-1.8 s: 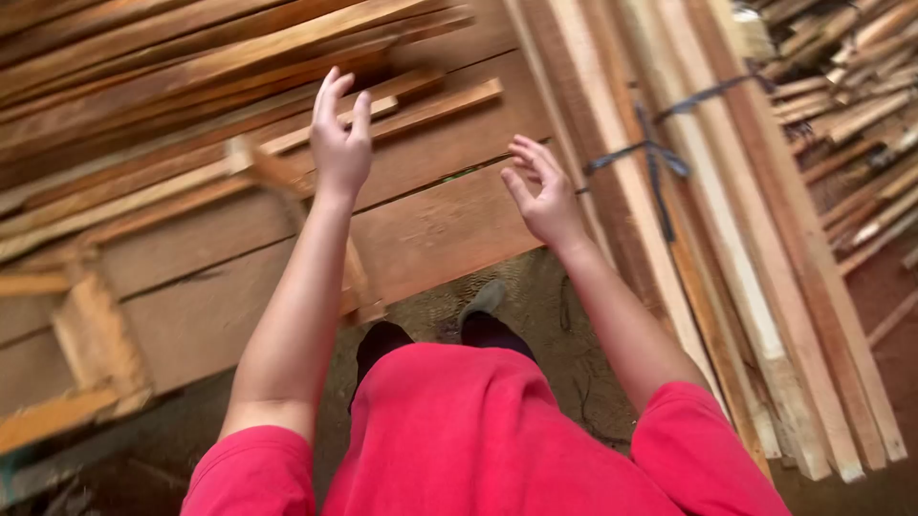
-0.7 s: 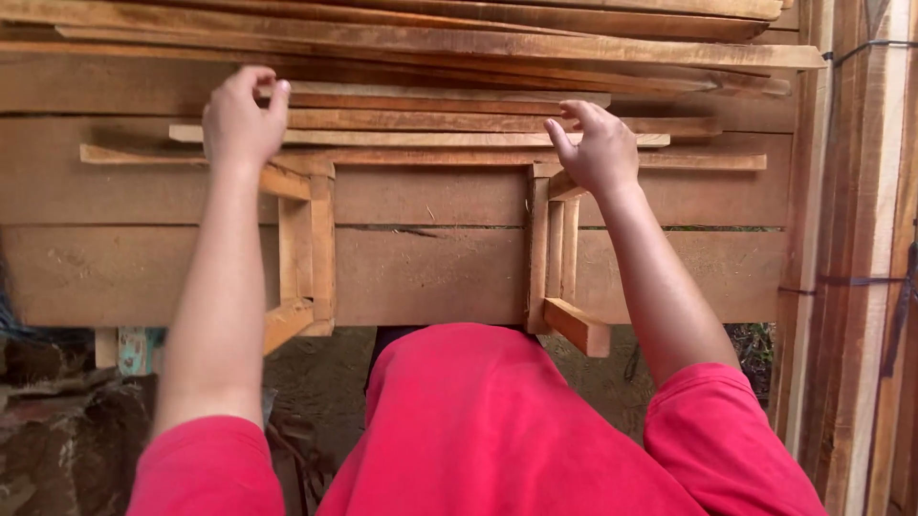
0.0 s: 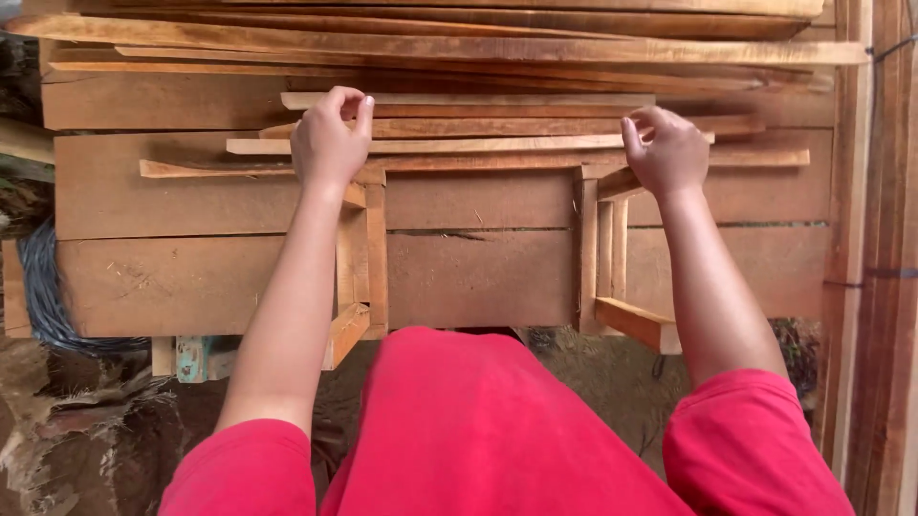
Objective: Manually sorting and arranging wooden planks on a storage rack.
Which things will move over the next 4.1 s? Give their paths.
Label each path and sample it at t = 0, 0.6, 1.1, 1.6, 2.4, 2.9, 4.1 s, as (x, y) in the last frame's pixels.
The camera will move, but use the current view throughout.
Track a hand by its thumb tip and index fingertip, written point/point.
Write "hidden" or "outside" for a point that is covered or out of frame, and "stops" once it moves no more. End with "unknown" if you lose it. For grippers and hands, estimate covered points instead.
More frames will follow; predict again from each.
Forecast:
long reddish plank with a pointed end: (438, 47) (438, 47) (446, 20) (461, 32) (476, 39) (461, 215) (448, 238)
left hand: (368, 105)/(362, 104) (390, 92)/(365, 84) (417, 49)/(386, 24) (410, 50)/(381, 11) (386, 77)/(374, 45) (400, 236)/(400, 208) (435, 239)/(421, 228)
right hand: (624, 124)/(633, 118) (596, 110)/(618, 86) (518, 46)/(538, 18) (516, 45)/(540, 8) (547, 79)/(554, 40) (533, 229)/(535, 199) (493, 241)/(505, 230)

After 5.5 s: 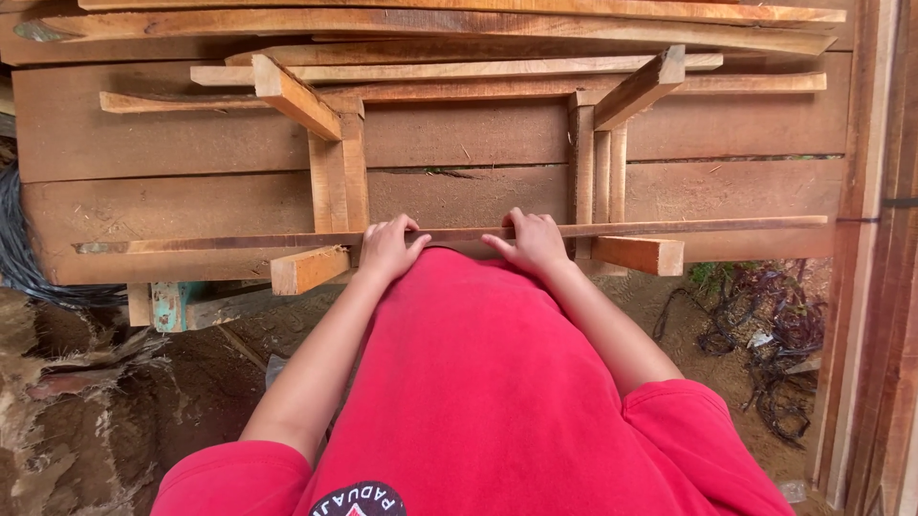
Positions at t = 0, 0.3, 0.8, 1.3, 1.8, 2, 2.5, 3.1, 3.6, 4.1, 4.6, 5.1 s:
long golden plank with a knot: (459, 3) (459, 3) (459, 3) (459, 3) (459, 3) (459, 3) (457, 20) (465, 25) (460, 148) (452, 155) (454, 183) (458, 213)
left hand: (425, 240)/(414, 231) (423, 240)/(414, 229) (421, 242)/(410, 228) (421, 240)/(411, 236) (439, 184)/(423, 191) (439, 75)/(406, 32) (414, 59)/(393, 31) (426, 73)/(393, 40) (409, 176)/(404, 157) (414, 177)/(413, 164) (444, 228)/(418, 174) (438, 238)/(422, 203)
right hand: (486, 240)/(508, 227) (486, 239)/(504, 224) (495, 243)/(503, 226) (488, 242)/(502, 232) (480, 171)/(492, 163) (485, 92)/(511, 66) (500, 53)/(527, 32) (535, 71)/(548, 40) (517, 171)/(513, 141) (498, 170)/(496, 150) (481, 191)/(496, 179) (484, 242)/(497, 202)

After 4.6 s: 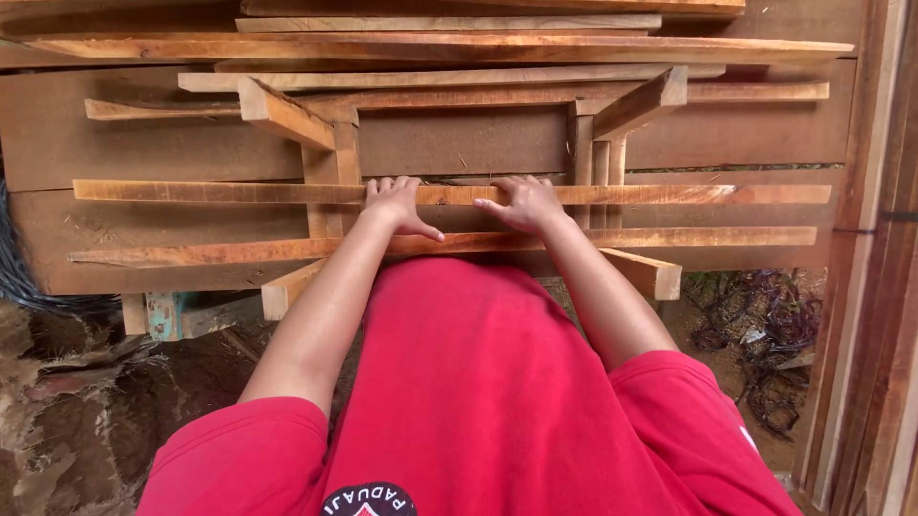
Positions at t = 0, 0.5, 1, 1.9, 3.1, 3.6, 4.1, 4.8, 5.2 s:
long golden plank with a knot: (452, 195) (456, 224) (455, 227) (448, 231) (453, 227) (453, 227) (450, 228) (445, 229) (443, 231)
left hand: (442, 238)/(415, 183) (436, 247)/(420, 211) (432, 249)/(418, 216) (433, 252)/(417, 220) (433, 254)/(422, 215) (432, 251)/(418, 213) (431, 253)/(415, 216) (436, 259)/(417, 226) (441, 260)/(416, 236)
right hand: (478, 202)/(494, 188) (482, 252)/(495, 211) (482, 257)/(497, 213) (482, 231)/(502, 225) (477, 259)/(488, 214) (477, 227)/(488, 219) (468, 228)/(476, 220) (467, 232)/(499, 231) (480, 180)/(489, 186)

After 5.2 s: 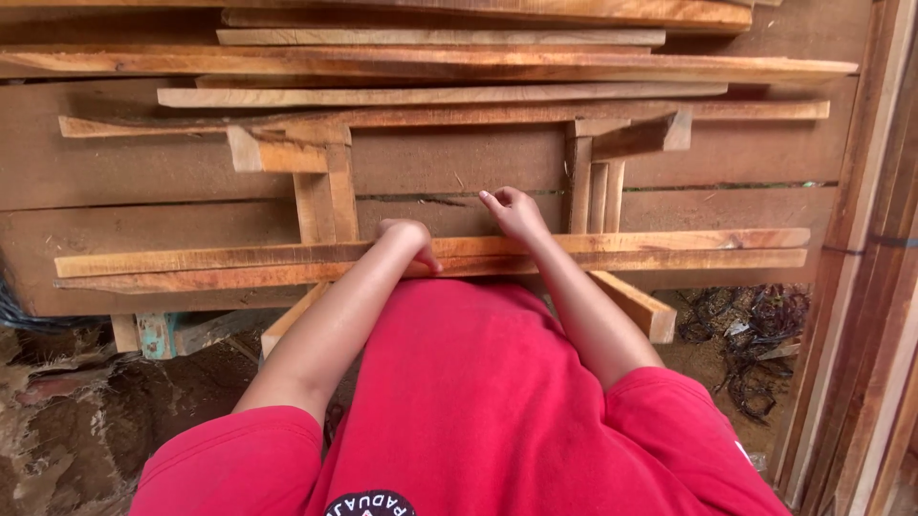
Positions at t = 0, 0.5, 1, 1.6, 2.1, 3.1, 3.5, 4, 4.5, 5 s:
long plank with a dark middle: (387, 4) (407, 8) outside (467, 207) (450, 186) (455, 222) stops
left hand: (440, 276)/(414, 250) (369, 45)/outside (386, 12)/outside (422, 226)/(425, 196) (427, 209)/(429, 193) (452, 273)/(443, 205) (452, 275)/(439, 202) (447, 275)/(438, 215) stops
right hand: (480, 197)/(489, 201) (464, 47)/outside (476, 17)/outside (524, 229)/(540, 207) (501, 199)/(513, 186) (479, 220)/(488, 215) (484, 222)/(495, 219) (489, 231)/(502, 216) (483, 230)/(500, 212) (483, 233)/(497, 211)

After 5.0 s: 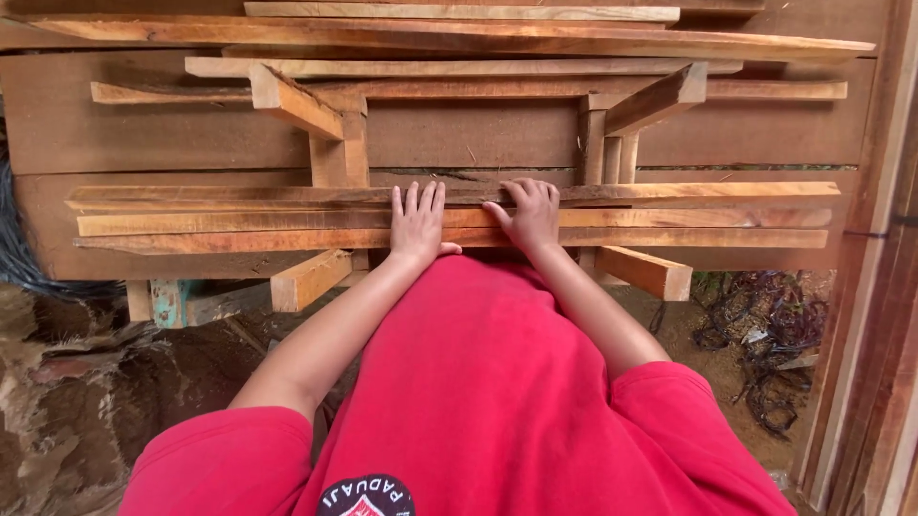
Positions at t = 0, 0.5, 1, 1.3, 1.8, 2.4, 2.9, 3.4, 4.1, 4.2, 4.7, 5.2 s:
right hand: (487, 205)/(501, 183) (488, 200)/(491, 185) (478, 194)/(491, 193) (475, 195)/(492, 191) (475, 202)/(500, 192) (468, 217)/(500, 196) (476, 206)/(497, 200) (479, 201)/(493, 187) (475, 203)/(496, 201) stops

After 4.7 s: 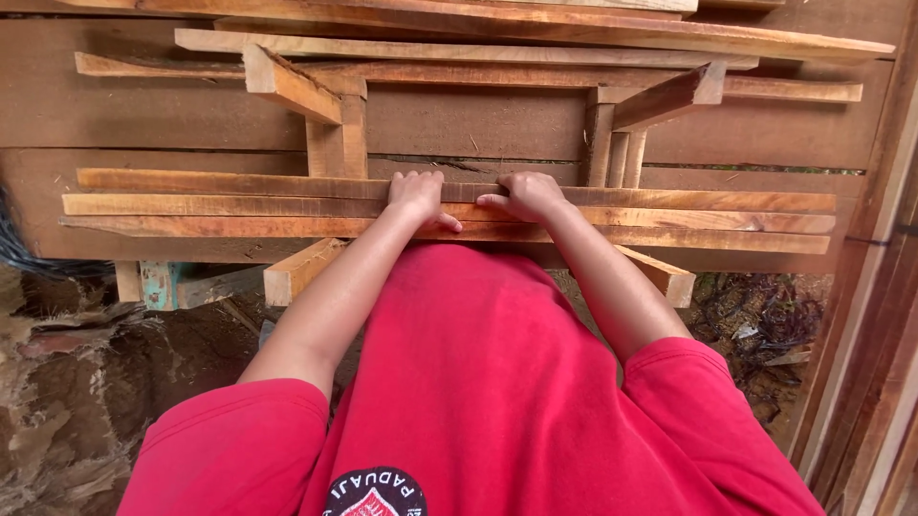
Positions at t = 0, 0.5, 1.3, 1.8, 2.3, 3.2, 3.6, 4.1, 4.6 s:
long plank with a dark middle: (459, 193) (463, 194) (473, 164) stops
long tapered plank with a bark tip: (448, 17) (448, 17) outside outside (491, 122) (462, 128) (462, 141) (457, 154) (464, 187)
left hand: (461, 230)/(437, 189) (459, 230)/(436, 189) (442, 48)/outside (411, 20)/(403, 1) (428, 142)/(391, 154) (455, 160)/(421, 136) (443, 149)/(419, 146) (432, 176)/(417, 149) (432, 207)/(425, 183)
right hand: (481, 202)/(502, 197) (481, 202)/(503, 196) (522, 48)/outside (549, 25)/(566, 8) (541, 147)/(568, 169) (496, 129)/(517, 137) (505, 143)/(519, 145) (504, 171)/(524, 148) (508, 211)/(519, 179)

